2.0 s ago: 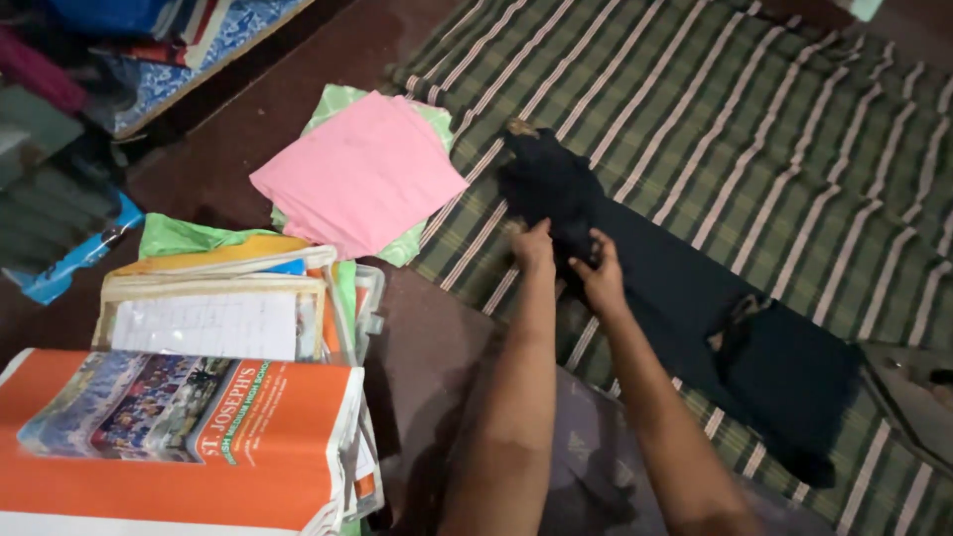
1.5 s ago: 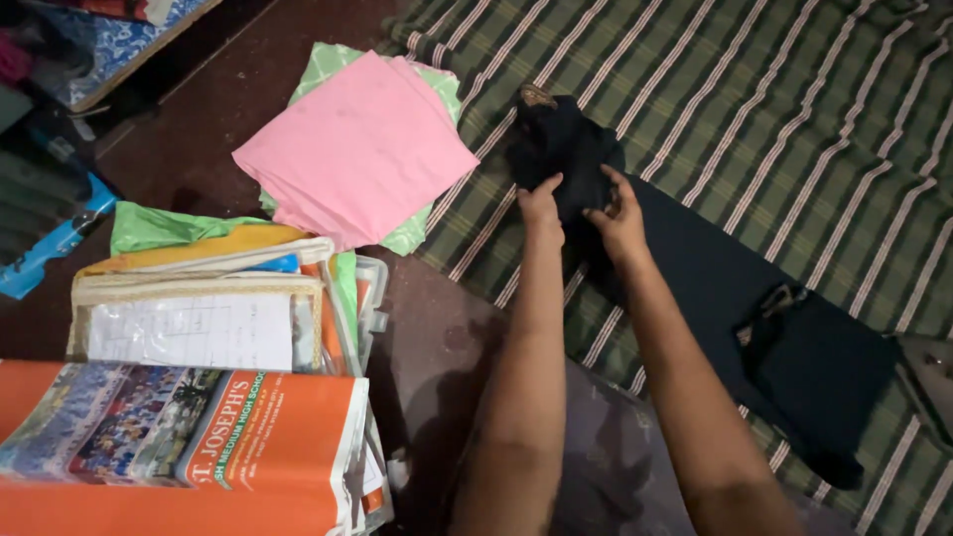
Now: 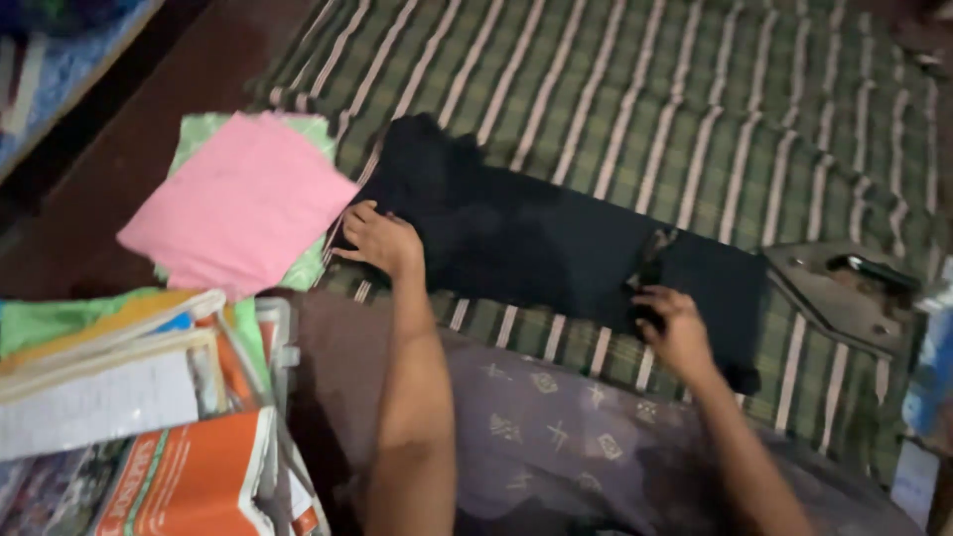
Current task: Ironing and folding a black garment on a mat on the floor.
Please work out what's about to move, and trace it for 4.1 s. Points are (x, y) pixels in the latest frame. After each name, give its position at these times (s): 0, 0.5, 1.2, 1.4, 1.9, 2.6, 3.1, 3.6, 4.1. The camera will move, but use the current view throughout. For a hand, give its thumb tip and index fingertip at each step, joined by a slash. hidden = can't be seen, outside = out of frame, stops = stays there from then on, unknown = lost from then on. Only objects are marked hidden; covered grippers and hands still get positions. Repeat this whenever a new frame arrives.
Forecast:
black garment with gold pattern: (558, 250) (598, 262) (651, 269) (651, 275) (655, 273) (605, 252) (598, 258) (611, 264) (646, 269)
left hand: (390, 215)/(373, 206) (543, 317)/(553, 284) (597, 287)/(586, 278) (640, 260)/(614, 249) (622, 250)/(600, 242) (577, 233)/(570, 216) (592, 249)/(582, 226) (600, 227)/(584, 218) (661, 308)/(674, 272)
right hand: (641, 324)/(638, 300) (785, 374)/(805, 335) (711, 332)/(717, 301) (705, 331)/(708, 297) (710, 331)/(715, 296) (649, 351)/(645, 321) (639, 358)/(636, 329) (673, 345)/(680, 302) (664, 352)/(669, 307)

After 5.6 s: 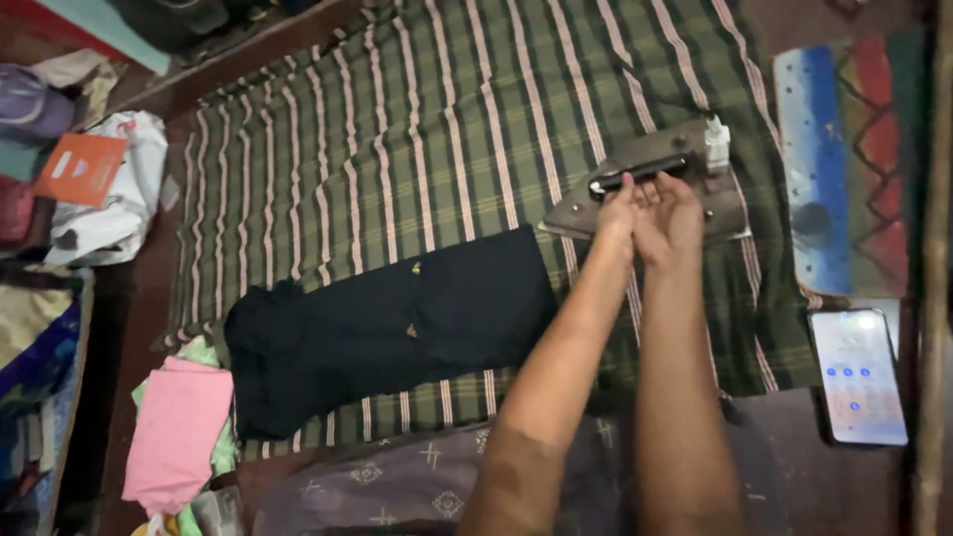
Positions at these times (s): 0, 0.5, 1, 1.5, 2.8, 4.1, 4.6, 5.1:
black garment with gold pattern: (387, 325) (387, 325) (387, 325) (356, 356) (316, 383) (303, 392) stops
metal clothes iron with black handle: (652, 186) (588, 228) (519, 262) (509, 279) (517, 306) (515, 288) (509, 282) (508, 306)
left hand: (625, 175)/(633, 188) (554, 209)/(574, 216) (456, 249)/(477, 248) (434, 343)/(418, 325) (429, 356)/(414, 334) (437, 364)/(416, 338) stops
right hand: (666, 175)/(662, 178) (587, 210)/(590, 216) (485, 246)/(482, 251) (455, 303)/(459, 274) (517, 327)/(505, 301) (489, 270)/(495, 256) (479, 269)/(482, 248) (494, 303)/(500, 288)

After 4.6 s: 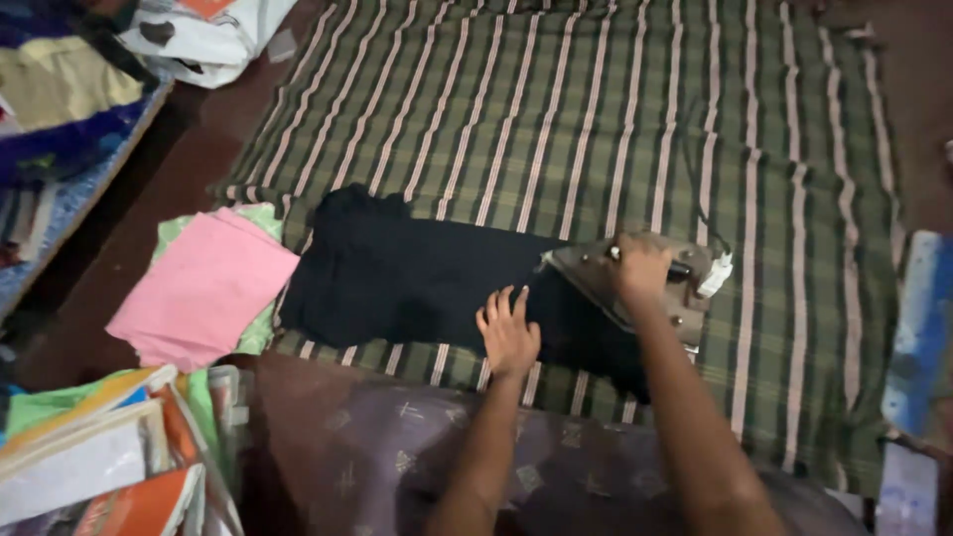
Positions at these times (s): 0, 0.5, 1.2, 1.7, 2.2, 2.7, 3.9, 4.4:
black garment with gold pattern: (462, 283) (461, 283) (470, 288) (461, 287) (462, 283) (476, 286) (487, 270) (497, 276)
metal clothes iron with black handle: (643, 283) (641, 303) (665, 321) (671, 293) (659, 280) (676, 282) (792, 270) (792, 270)
left hand: (531, 322)/(523, 288) (534, 320)/(524, 287) (528, 316)/(516, 286) (531, 318)/(518, 287) (531, 320)/(518, 287) (530, 320)/(518, 287) (537, 295)/(527, 265) (657, 285)/(643, 269)
right hand: (605, 256)/(620, 240) (613, 294)/(629, 283) (636, 344)/(638, 324) (638, 293)/(652, 275) (614, 255)/(634, 243) (637, 268)/(657, 258) (670, 313)/(685, 298) (636, 301)/(652, 295)

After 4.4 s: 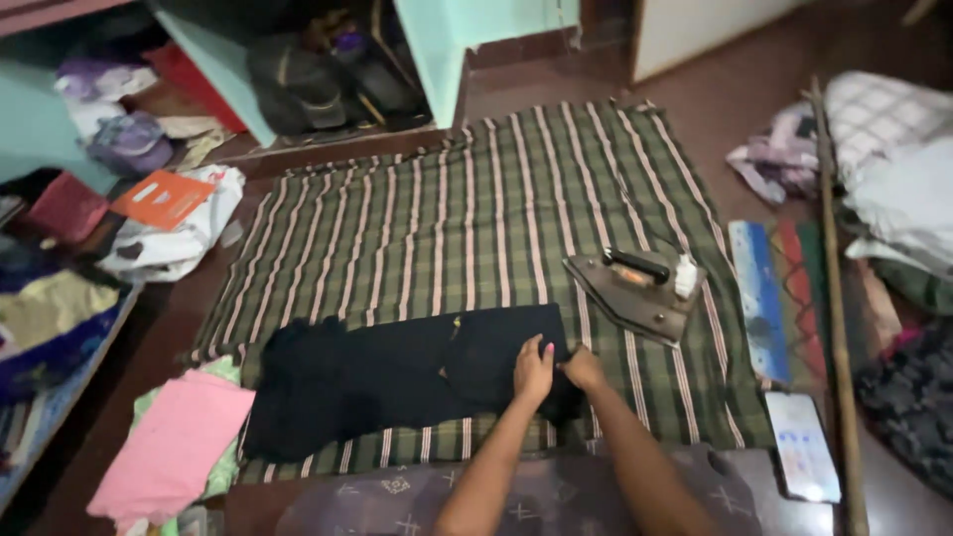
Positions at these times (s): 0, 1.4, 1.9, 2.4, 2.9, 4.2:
black garment with gold pattern: (414, 375) (479, 364) (479, 352) (456, 358) (459, 367) (468, 356)
left hand: (551, 344)/(539, 334) (607, 288)/(600, 282) (476, 289)/(466, 279) (501, 365)/(482, 333) (460, 411)/(453, 385) (384, 395)/(379, 389)
right hand: (554, 366)/(569, 357) (624, 361)/(642, 359) (486, 394)/(490, 378) (561, 399)/(568, 374) (581, 418)/(586, 402) (403, 449)/(382, 435)

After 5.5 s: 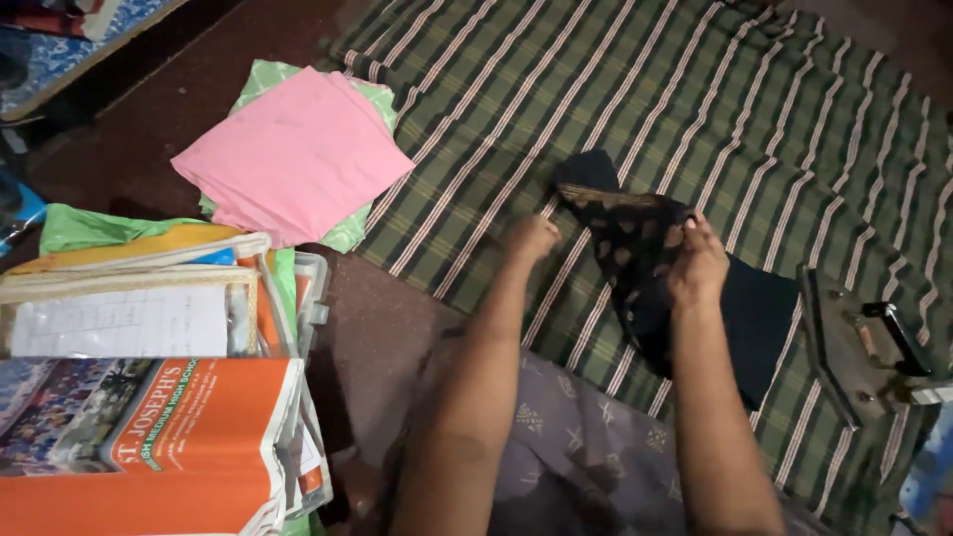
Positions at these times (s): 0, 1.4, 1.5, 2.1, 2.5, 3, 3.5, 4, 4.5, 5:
black garment with gold pattern: (663, 275) (651, 284) (657, 276) (657, 275) (645, 239) (657, 229) (647, 240) (633, 244) (664, 269) (649, 272)
left hand: (560, 238)/(556, 235) (602, 243)/(595, 217) (614, 254)/(608, 212) (607, 195)/(598, 153) (563, 209)/(549, 209) (561, 215)/(547, 194) (534, 198)/(531, 198) (629, 320)/(627, 323) (536, 251)/(535, 258) (510, 238)/(502, 240)
right hand: (688, 221)/(692, 207) (616, 177)/(625, 172) (601, 181)/(582, 168) (560, 234)/(590, 183) (683, 174)/(683, 160) (675, 157)/(676, 152) (641, 167)/(639, 160) (633, 165)/(635, 159) (569, 213)/(572, 202) (567, 228)/(568, 219)

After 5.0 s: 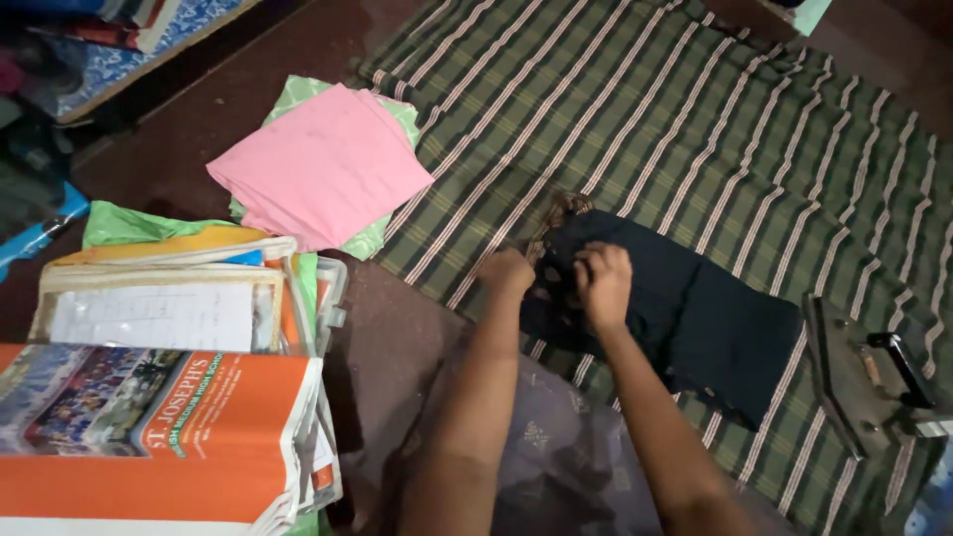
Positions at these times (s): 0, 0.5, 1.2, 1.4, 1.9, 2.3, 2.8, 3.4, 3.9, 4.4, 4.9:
black garment with gold pattern: (663, 310) (658, 306) (661, 312) (661, 312) (657, 319) (658, 314) (658, 330) (677, 333) (660, 316) (675, 318) (664, 319)
left hand: (522, 263)/(513, 265) (522, 262)/(515, 255) (563, 245)/(555, 266) (561, 249)/(547, 273) (515, 264)/(522, 262) (526, 297)/(543, 288) (493, 299)/(519, 287) (570, 220)/(564, 208) (600, 202)/(577, 200) (585, 202)/(576, 175) (516, 259)/(501, 265)
right hand: (583, 260)/(585, 251) (564, 255)/(579, 245) (574, 268)/(578, 263) (559, 294)/(561, 284) (570, 322)/(573, 310) (652, 371)/(675, 356) (671, 397)/(666, 391) (649, 313)/(647, 303) (672, 255)/(683, 233) (648, 266)/(670, 249) (572, 308)/(578, 288)

